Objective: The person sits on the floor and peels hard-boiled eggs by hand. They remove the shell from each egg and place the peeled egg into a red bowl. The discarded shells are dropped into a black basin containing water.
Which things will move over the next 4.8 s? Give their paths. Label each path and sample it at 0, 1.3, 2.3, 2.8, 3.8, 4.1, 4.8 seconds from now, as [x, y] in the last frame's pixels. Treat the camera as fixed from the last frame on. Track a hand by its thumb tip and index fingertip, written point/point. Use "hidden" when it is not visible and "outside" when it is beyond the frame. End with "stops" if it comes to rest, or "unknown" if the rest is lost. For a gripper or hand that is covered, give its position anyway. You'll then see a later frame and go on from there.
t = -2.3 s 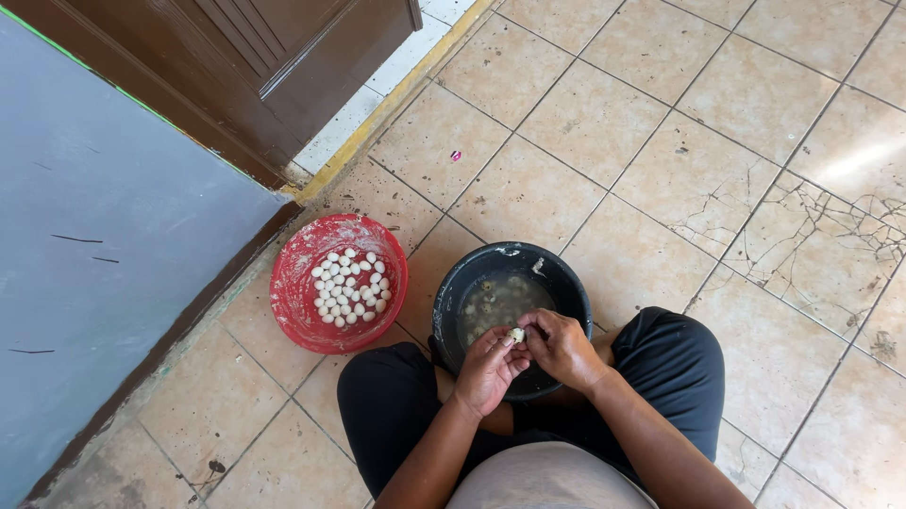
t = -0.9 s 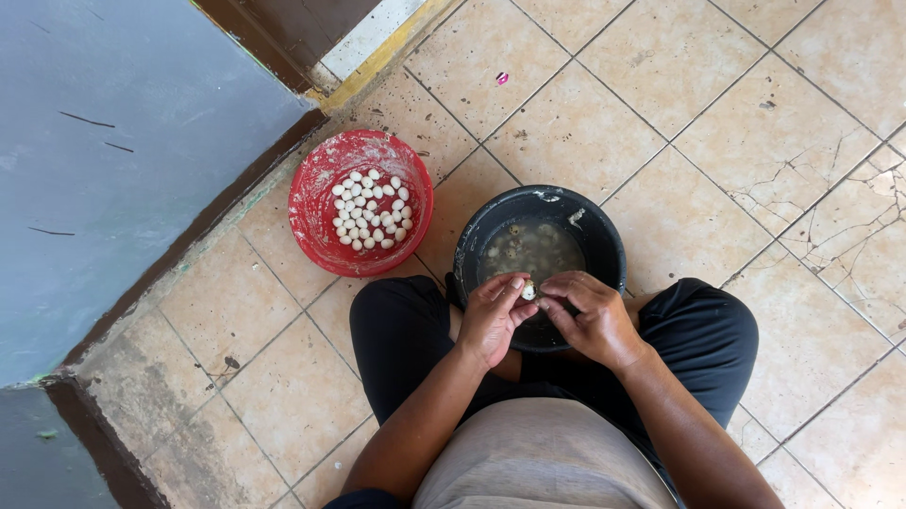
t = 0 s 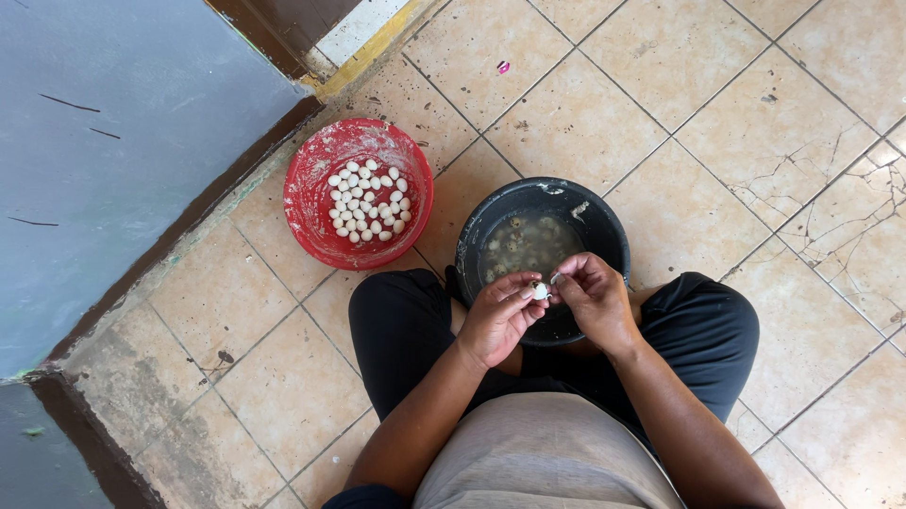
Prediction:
left hand: [529, 288]/[539, 277] [538, 296]/[547, 281] [543, 294]/[545, 280] [540, 300]/[552, 287] [545, 300]/[542, 280] [539, 292]/[546, 275] [528, 290]/[549, 280]
right hand: [558, 274]/[557, 272] [560, 293]/[557, 291] [544, 295]/[552, 285] [560, 292]/[558, 288] [550, 290]/[557, 280] [561, 288]/[564, 283] [577, 272]/[576, 267]

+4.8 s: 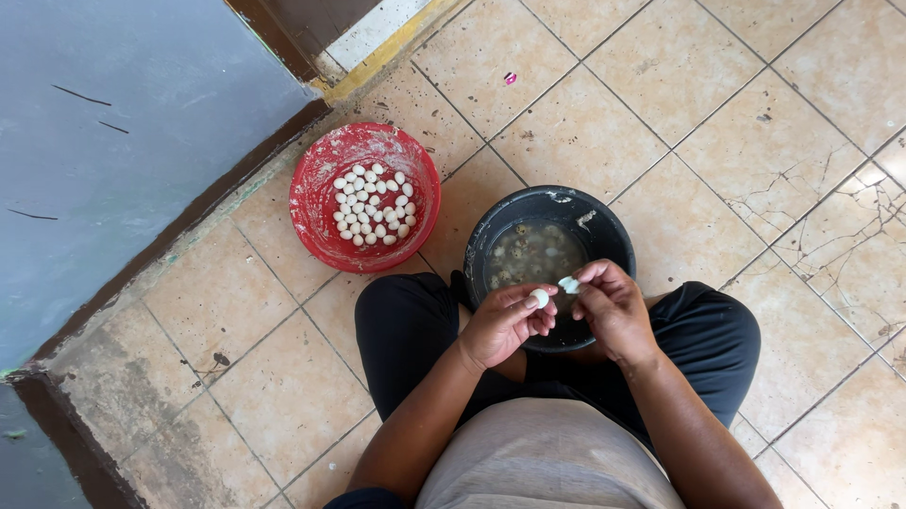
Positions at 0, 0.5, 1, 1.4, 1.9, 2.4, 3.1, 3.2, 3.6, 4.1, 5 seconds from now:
left hand: [533, 300]/[554, 291] [354, 230]/[351, 231] [435, 225]/[420, 208] [510, 263]/[506, 245] [533, 269]/[530, 248] [535, 271]/[528, 249] [543, 273]/[545, 258] [551, 274]/[551, 255] [556, 280]/[550, 266] [545, 271]/[555, 257] [555, 280]/[559, 265]
right hand: [581, 283]/[580, 278] [543, 294]/[538, 284] [548, 315]/[545, 306] [524, 321]/[514, 313] [530, 299]/[523, 284] [525, 315]/[517, 309] [558, 267]/[551, 264] [564, 265]/[552, 262] [557, 277]/[565, 265] [568, 275]/[567, 268] [575, 270]/[574, 261]

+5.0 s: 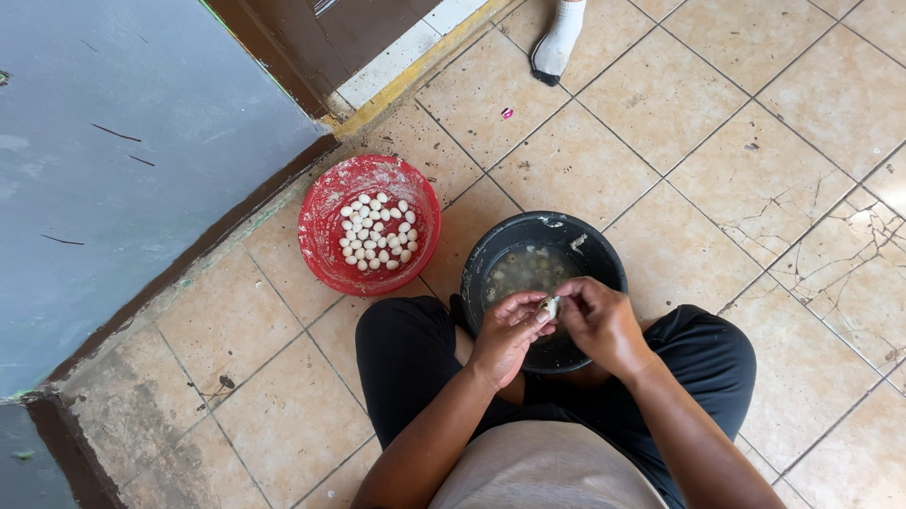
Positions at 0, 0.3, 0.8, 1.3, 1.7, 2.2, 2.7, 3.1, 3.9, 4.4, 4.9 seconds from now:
small boiled quail egg: [549, 307] [548, 314] [534, 299] [542, 302] [546, 306] [543, 311] [542, 312] [548, 318] [530, 304] [538, 304] [547, 306]
left hand: [545, 313]/[549, 298] [542, 316]/[555, 302] [533, 308]/[532, 291] [538, 309]/[538, 294] [551, 317]/[552, 287] [549, 322]/[545, 294] [547, 319]/[544, 293] [548, 324]/[550, 294] [535, 306]/[530, 296] [531, 300]/[540, 286] [553, 317]/[552, 286]
right hand: [563, 303]/[562, 294] [566, 306]/[559, 299] [543, 309]/[542, 292] [555, 304]/[559, 297] [573, 302]/[563, 296] [555, 313]/[553, 301] [554, 310]/[558, 302] [564, 309]/[562, 303] [544, 306]/[541, 295] [558, 308]/[550, 301] [560, 310]/[551, 302]

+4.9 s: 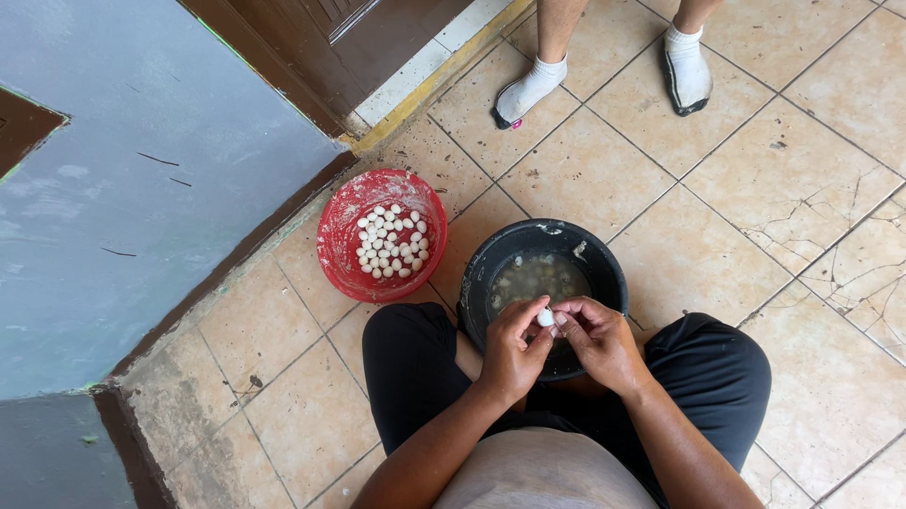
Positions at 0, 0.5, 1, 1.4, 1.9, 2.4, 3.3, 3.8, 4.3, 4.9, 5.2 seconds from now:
small boiled quail egg: [545, 317] [546, 319] [523, 322] [390, 262] hidden hidden hidden hidden hidden hidden hidden
left hand: [551, 328]/[550, 297] [552, 332]/[553, 300] [516, 316]/[531, 300] [375, 259]/[385, 250] [420, 239]/[410, 224] [555, 309]/[554, 290] [527, 319]/[536, 304] [510, 300]/[504, 279] [507, 308]/[508, 297] [537, 315]/[535, 300] [540, 316]/[542, 299]
right hand: [558, 321]/[550, 314] [556, 314]/[560, 306] [565, 306]/[565, 301] [572, 317]/[572, 314] [560, 327]/[558, 317] [560, 306]/[557, 297] [565, 302]/[560, 299] [564, 309]/[561, 303] [530, 322]/[523, 302] [546, 308]/[542, 297] [553, 302]/[552, 294]

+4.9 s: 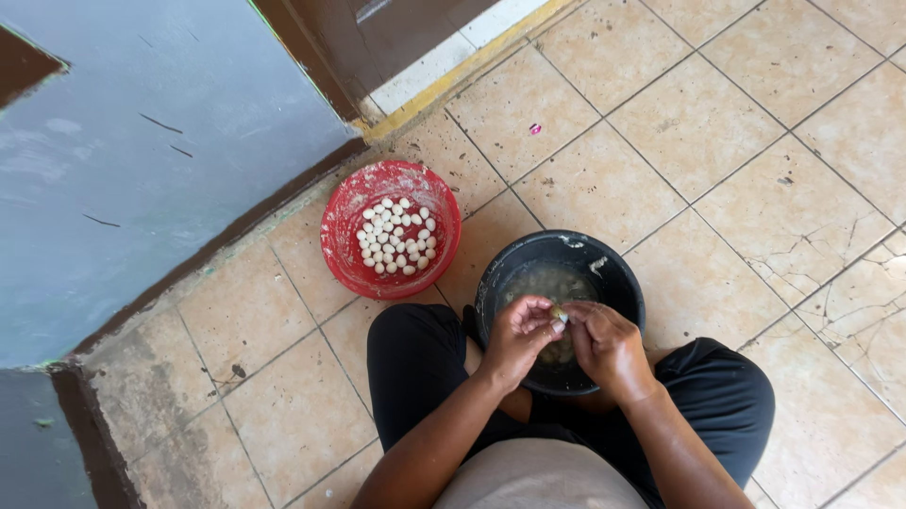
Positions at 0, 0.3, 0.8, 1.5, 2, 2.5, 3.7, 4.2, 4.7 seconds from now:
small boiled quail egg: [559, 315] [564, 316] [568, 326] [559, 324] [571, 321] [551, 303] [495, 304] hidden hidden
left hand: [557, 323]/[555, 307] [562, 324]/[564, 308] [562, 327]/[573, 315] [556, 325]/[565, 314] [565, 326]/[577, 308] [551, 317]/[546, 301] [488, 284]/[499, 287] [414, 266]/[415, 255] [547, 321]/[548, 299]
right hand: [571, 317]/[569, 306] [577, 312]/[577, 304] [578, 323]/[567, 309] [571, 318]/[567, 307] [578, 306]/[576, 300] [562, 309]/[556, 299] [579, 316]/[572, 310] [530, 325]/[531, 318] [562, 310]/[553, 307]

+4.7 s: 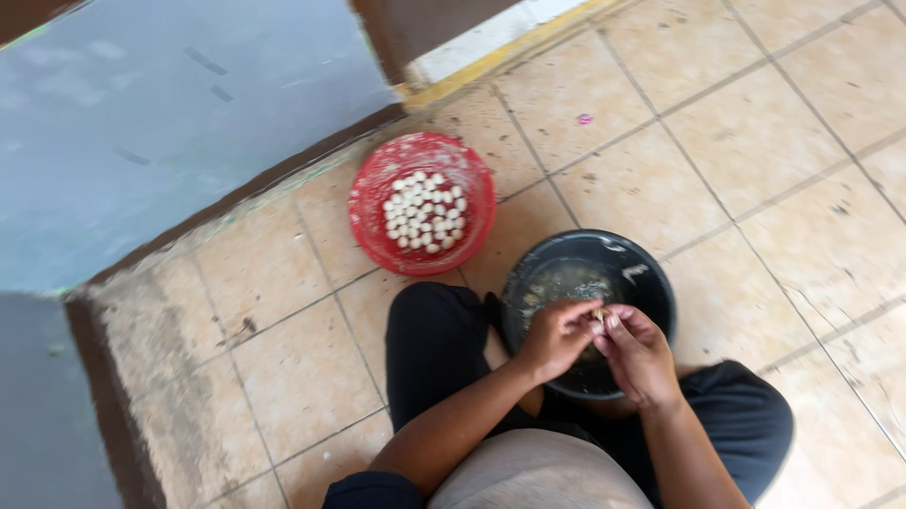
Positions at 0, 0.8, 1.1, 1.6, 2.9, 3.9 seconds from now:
small boiled quail egg: [600, 315] [612, 327] [609, 325] [612, 333] stops
left hand: [598, 326]/[601, 303] [604, 328]/[615, 311] [604, 330]/[616, 315] [606, 333]/[613, 321] [609, 346]/[615, 330] [602, 333]/[611, 327]
right hand: [614, 317]/[604, 312] [628, 327]/[628, 323] [651, 318]/[647, 312] [626, 333]/[632, 323] [628, 345]/[629, 328] [643, 328]/[637, 326]

